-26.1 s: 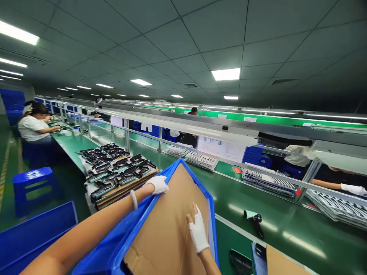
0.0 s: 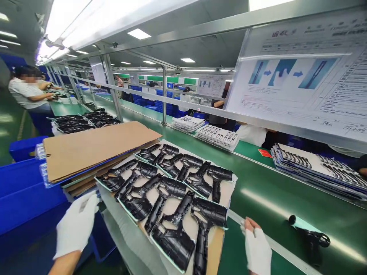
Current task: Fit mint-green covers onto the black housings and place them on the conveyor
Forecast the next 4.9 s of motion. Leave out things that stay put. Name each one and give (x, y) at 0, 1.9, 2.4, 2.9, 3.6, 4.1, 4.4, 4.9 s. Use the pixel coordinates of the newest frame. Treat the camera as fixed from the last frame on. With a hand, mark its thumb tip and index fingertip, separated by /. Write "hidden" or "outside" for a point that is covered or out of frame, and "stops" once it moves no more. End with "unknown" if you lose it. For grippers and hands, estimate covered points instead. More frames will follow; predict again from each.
mint-green ribbed cover: (218, 176) (261, 238) (202, 223) (205, 213) (205, 206) (204, 201) (206, 207) (198, 202)
black housing half: (198, 181) hidden (203, 199) (225, 205) (222, 202) (220, 198) (223, 201) (197, 227)
right hand: (247, 218)/(243, 219) (260, 256)/(267, 249) (223, 240)/(226, 216) (222, 216)/(216, 201) (222, 214)/(225, 192) (222, 207)/(221, 188) (220, 214)/(214, 200) (217, 209)/(212, 193)

